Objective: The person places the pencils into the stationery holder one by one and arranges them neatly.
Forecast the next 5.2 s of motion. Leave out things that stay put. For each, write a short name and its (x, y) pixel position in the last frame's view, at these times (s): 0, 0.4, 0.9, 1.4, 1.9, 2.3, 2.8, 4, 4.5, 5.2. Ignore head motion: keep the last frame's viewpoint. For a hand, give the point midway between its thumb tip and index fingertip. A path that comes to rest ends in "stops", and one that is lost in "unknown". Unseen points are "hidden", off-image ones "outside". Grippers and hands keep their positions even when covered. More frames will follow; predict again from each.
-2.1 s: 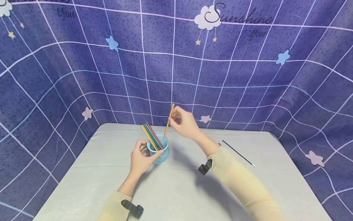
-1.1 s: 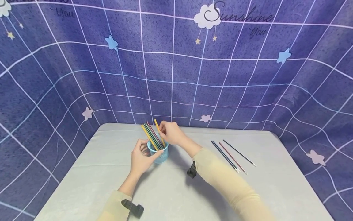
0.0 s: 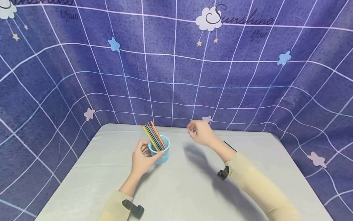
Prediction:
dark pencil: (224, 156) (224, 156) (224, 156) (224, 156) (223, 156) (222, 158) (218, 150) (163, 128) (155, 137) (151, 140)
right hand: (184, 129) (203, 134) (216, 146) (218, 154) (218, 155) (219, 158) (212, 148) (160, 127) (152, 138) (148, 141)

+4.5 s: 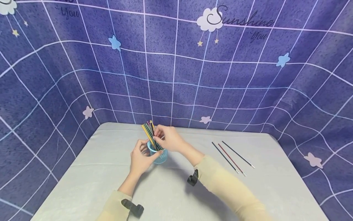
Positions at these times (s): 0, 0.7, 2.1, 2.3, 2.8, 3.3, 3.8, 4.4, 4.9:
dark blue pencil: (224, 157) (224, 157) (224, 157) (224, 157) (225, 157) (224, 158) (221, 138) (180, 117) (160, 134)
right hand: (151, 137) (148, 140) (213, 136) (217, 140) (221, 155) (220, 156) (216, 135) (178, 119) (157, 135)

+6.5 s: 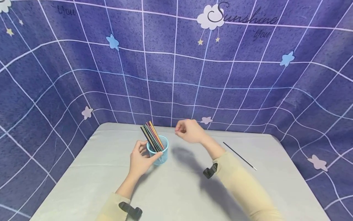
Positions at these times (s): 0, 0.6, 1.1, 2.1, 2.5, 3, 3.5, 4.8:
red pencil: (229, 159) (229, 159) (229, 159) (233, 162) (229, 157) (215, 140) (192, 121) (156, 136)
right hand: (173, 133) (210, 133) (222, 141) (226, 156) (223, 152) (211, 134) (190, 120) (154, 139)

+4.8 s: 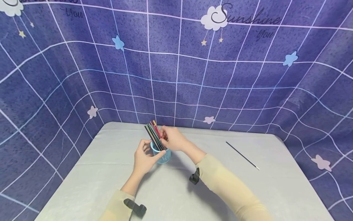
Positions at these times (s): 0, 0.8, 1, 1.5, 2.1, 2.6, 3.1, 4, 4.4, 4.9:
dark blue pencil: (242, 155) (242, 155) (242, 155) (242, 155) (242, 155) (242, 155) (242, 156) (216, 137) (190, 121) (168, 133)
right hand: (158, 138) (167, 129) (175, 126) (200, 124) (221, 131) (230, 142) (233, 151) (211, 130) (187, 119) (165, 130)

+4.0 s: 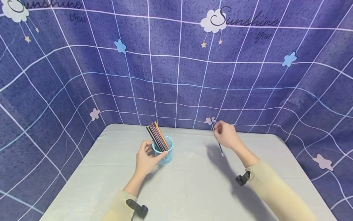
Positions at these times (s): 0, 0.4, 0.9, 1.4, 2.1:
dark blue pencil: (217, 137) (191, 121) (169, 133) (166, 137) (161, 138)
right hand: (212, 130) (188, 120) (167, 131) (162, 134) (157, 136)

